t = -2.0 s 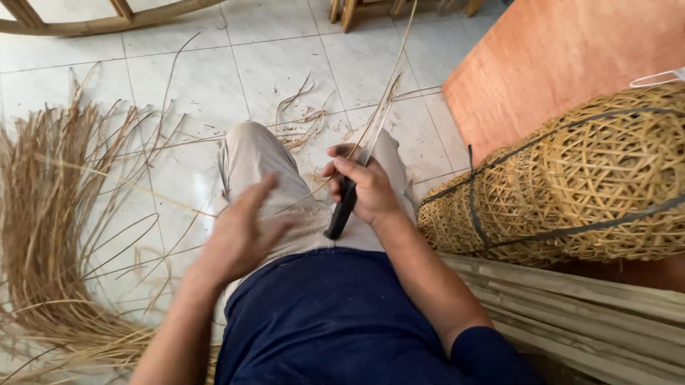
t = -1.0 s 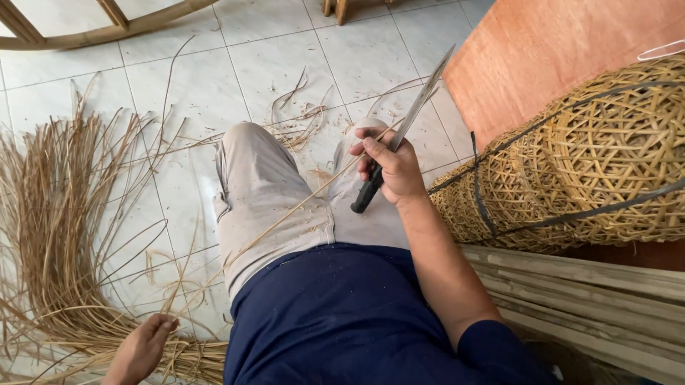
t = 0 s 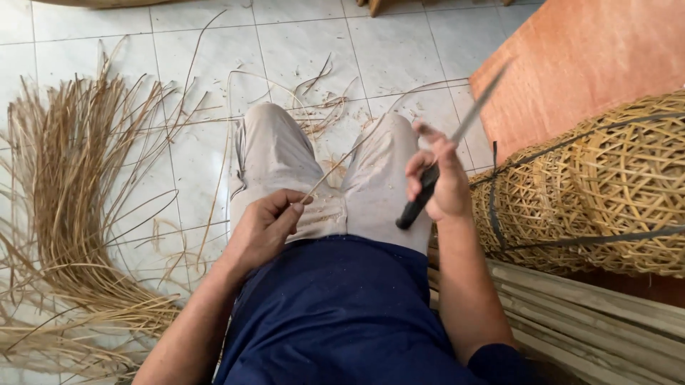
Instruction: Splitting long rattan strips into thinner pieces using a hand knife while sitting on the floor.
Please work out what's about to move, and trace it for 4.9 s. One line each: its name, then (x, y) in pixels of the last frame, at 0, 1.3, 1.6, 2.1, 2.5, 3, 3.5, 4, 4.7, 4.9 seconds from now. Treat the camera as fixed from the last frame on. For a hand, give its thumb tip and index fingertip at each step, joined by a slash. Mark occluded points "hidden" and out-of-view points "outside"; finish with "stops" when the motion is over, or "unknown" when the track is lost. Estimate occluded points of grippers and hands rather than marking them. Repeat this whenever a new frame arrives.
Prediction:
black-handled knife: (452, 147) (370, 198) (324, 216) (430, 162) (319, 214) (423, 172) (391, 170) (406, 173) (385, 164) (338, 199)
long thin rattan strip: (326, 176) (319, 201) (335, 212) (325, 221) (337, 207) (314, 195) (334, 195) (321, 227) (339, 188) (349, 192)
left hand: (301, 206)/(312, 202) (297, 227)/(314, 220) (325, 225)/(332, 226) (301, 234)/(310, 236) (318, 216)/(325, 224) (291, 222)/(300, 220) (302, 220)/(308, 224) (299, 246)/(301, 255) (307, 211)/(310, 216) (317, 214)/(319, 223)
right hand: (438, 141)/(412, 130) (375, 212)/(361, 171) (340, 233)/(324, 204) (417, 168)/(418, 132) (340, 233)/(325, 197) (415, 187)/(413, 135) (386, 192)/(375, 160) (398, 182)/(397, 152) (384, 191)/(374, 154) (353, 217)/(338, 183)

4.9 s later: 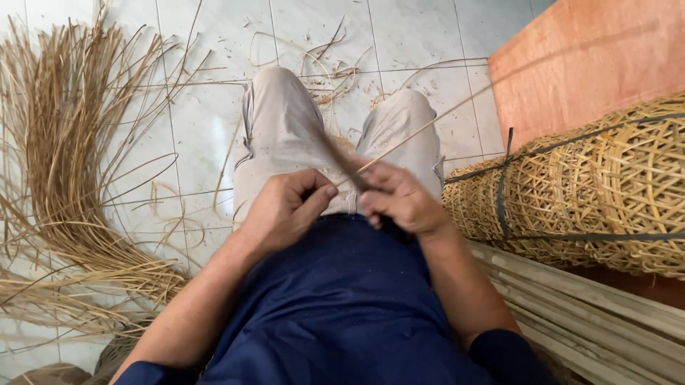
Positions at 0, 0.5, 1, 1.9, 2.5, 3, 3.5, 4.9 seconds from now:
black-handled knife: (351, 174) (414, 158) (358, 179) (501, 129) (478, 117) (389, 147) (371, 159) (445, 137)
long thin rattan strip: (364, 168) (345, 192) (346, 193) (350, 153) (309, 132) (317, 156) (346, 170) (305, 159)
left hand: (329, 188)/(330, 198) (307, 220)/(309, 229) (324, 211)/(324, 217) (179, 199)/(178, 196) (32, 189)/(26, 206) (186, 200)/(174, 156) (324, 184)/(329, 182) (249, 187)/(255, 176)
right hand: (365, 195)/(352, 158) (405, 173)/(401, 138) (374, 201)/(362, 166) (495, 144)/(492, 116) (471, 136)/(467, 112) (392, 167)/(379, 144) (372, 178)/(361, 151) (446, 149)/(436, 142)

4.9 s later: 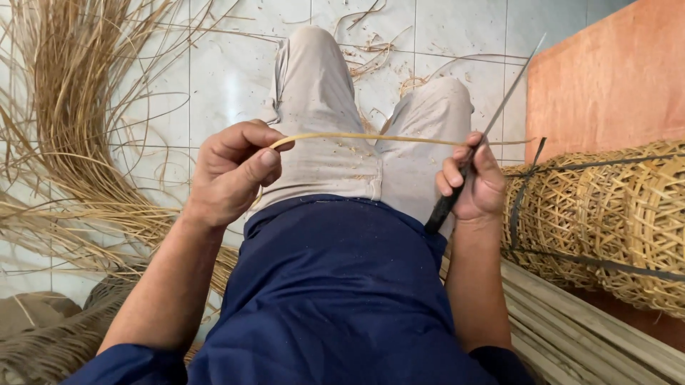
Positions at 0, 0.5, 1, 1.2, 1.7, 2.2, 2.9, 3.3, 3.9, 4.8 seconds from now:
black-handled knife: (485, 136) (558, 145) (449, 166) (364, 163) (345, 181) (342, 163) (339, 163) (329, 172) (326, 194) (367, 158)
long thin rattan strip: (337, 135) (304, 134) (324, 139) (373, 157) (363, 171) (369, 160) (364, 159) (362, 167) (357, 185) (346, 196)
left hand: (278, 155)/(284, 144) (207, 139)/(193, 138) (308, 152)/(314, 167) (352, 169)/(348, 192) (335, 193)/(331, 215) (379, 180)/(380, 188) (360, 178)/(358, 188) (353, 177)/(352, 204) (331, 208)/(341, 226) (322, 225)/(334, 224)
right hand: (482, 149)/(474, 140) (558, 150)/(548, 145) (451, 172)/(440, 125) (380, 192)/(364, 147) (362, 201)/(351, 163) (362, 193)/(354, 144) (357, 189)/(349, 146) (353, 197)/(345, 144) (354, 203)/(346, 170) (378, 188)/(373, 158)

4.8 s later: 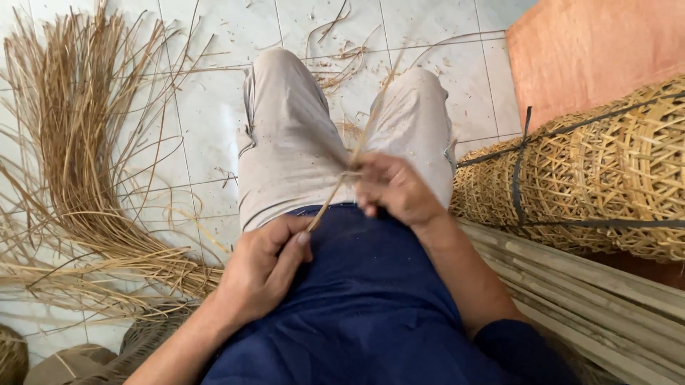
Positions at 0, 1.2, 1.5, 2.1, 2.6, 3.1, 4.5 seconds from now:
black-handled knife: (342, 163) (548, 90) (341, 167) (375, 147) (351, 178) (439, 133) (415, 139)
long thin rattan strip: (326, 203) (253, 182) (351, 161) (346, 174) (335, 182) (335, 165) (339, 180)
left hand: (304, 236)/(317, 232) (232, 212)/(244, 209) (333, 175)/(341, 179) (328, 184)/(334, 191) (313, 196)/(318, 199) (297, 199)/(304, 206) (308, 205)/(314, 205)
right hand: (359, 190)/(349, 161) (552, 77)/(537, 58) (360, 186)/(345, 150) (378, 170)/(372, 144) (372, 194)/(356, 166) (434, 132)/(419, 101) (412, 143)/(402, 111)

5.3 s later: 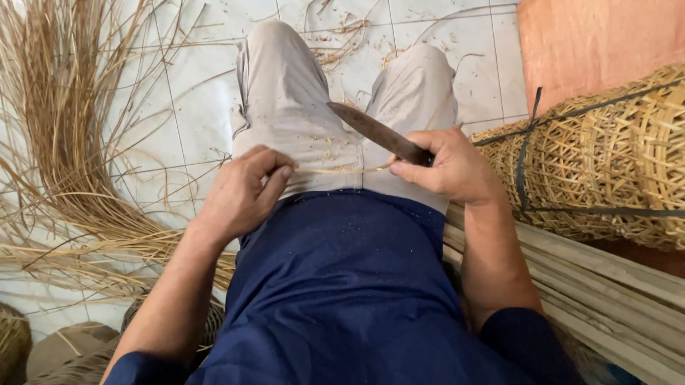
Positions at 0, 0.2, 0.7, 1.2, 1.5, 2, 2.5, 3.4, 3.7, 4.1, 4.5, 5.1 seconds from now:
black-handled knife: (387, 139) (372, 137) (357, 143) (357, 146) (343, 150) (329, 131) (365, 140) (456, 64) (359, 109) (387, 137) outside (322, 155)
long thin rattan strip: (337, 171) (351, 168) (367, 168) (360, 178) (351, 174) (346, 163) (337, 155) (435, 41) (331, 111) (320, 155) (280, 92) (345, 148)
left hand: (290, 174)/(296, 168) (332, 177)/(340, 158) (364, 181)/(364, 173) (354, 180)/(347, 175) (341, 174)/(340, 171) (334, 168)/(334, 169) (334, 167)/(334, 162) (271, 227)/(270, 230) (168, 198)/(166, 177) (271, 158)/(276, 160) (177, 156)/(178, 161) (332, 165)/(338, 182)
right hand: (391, 168)/(395, 164) (379, 168)/(391, 170) (364, 178)/(382, 181) (359, 179)/(381, 184) (357, 179)/(378, 181) (334, 175)/(353, 181) (347, 165)/(346, 164) (424, 73)/(426, 70) (378, 154)/(380, 156) (414, 158)/(424, 164) outside (350, 190)/(320, 141)

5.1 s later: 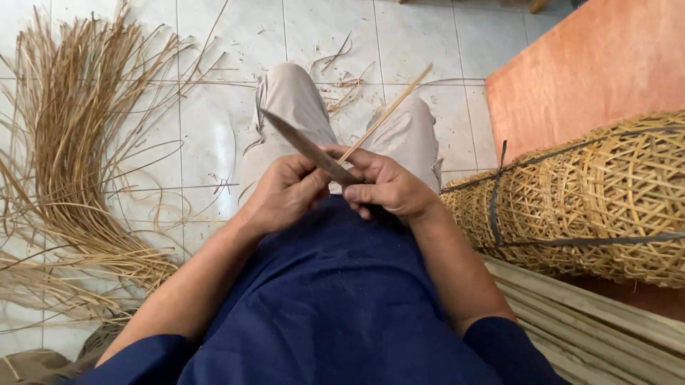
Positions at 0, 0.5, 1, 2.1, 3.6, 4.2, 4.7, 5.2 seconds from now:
black-handled knife: (324, 163) (335, 175) (431, 160) (386, 137) (325, 162) (360, 141) (429, 102) (442, 113)
long thin rattan strip: (345, 157) (340, 171) (311, 157) (346, 159) (316, 165) (329, 152) (269, 89) (276, 104)
left hand: (333, 170)/(336, 185) (320, 189)/(323, 202) (300, 172)/(302, 169) (324, 173)/(324, 159) (306, 184)/(305, 185) (317, 172)/(318, 161) (32, 80)/(31, 72) (39, 152)/(58, 152)
right hand: (346, 194)/(324, 151) (359, 195)/(341, 160) (423, 168)/(406, 127) (393, 141)/(370, 137) (338, 178)/(316, 145) (363, 157)/(346, 122) (429, 118)/(419, 83) (443, 112)/(436, 79)

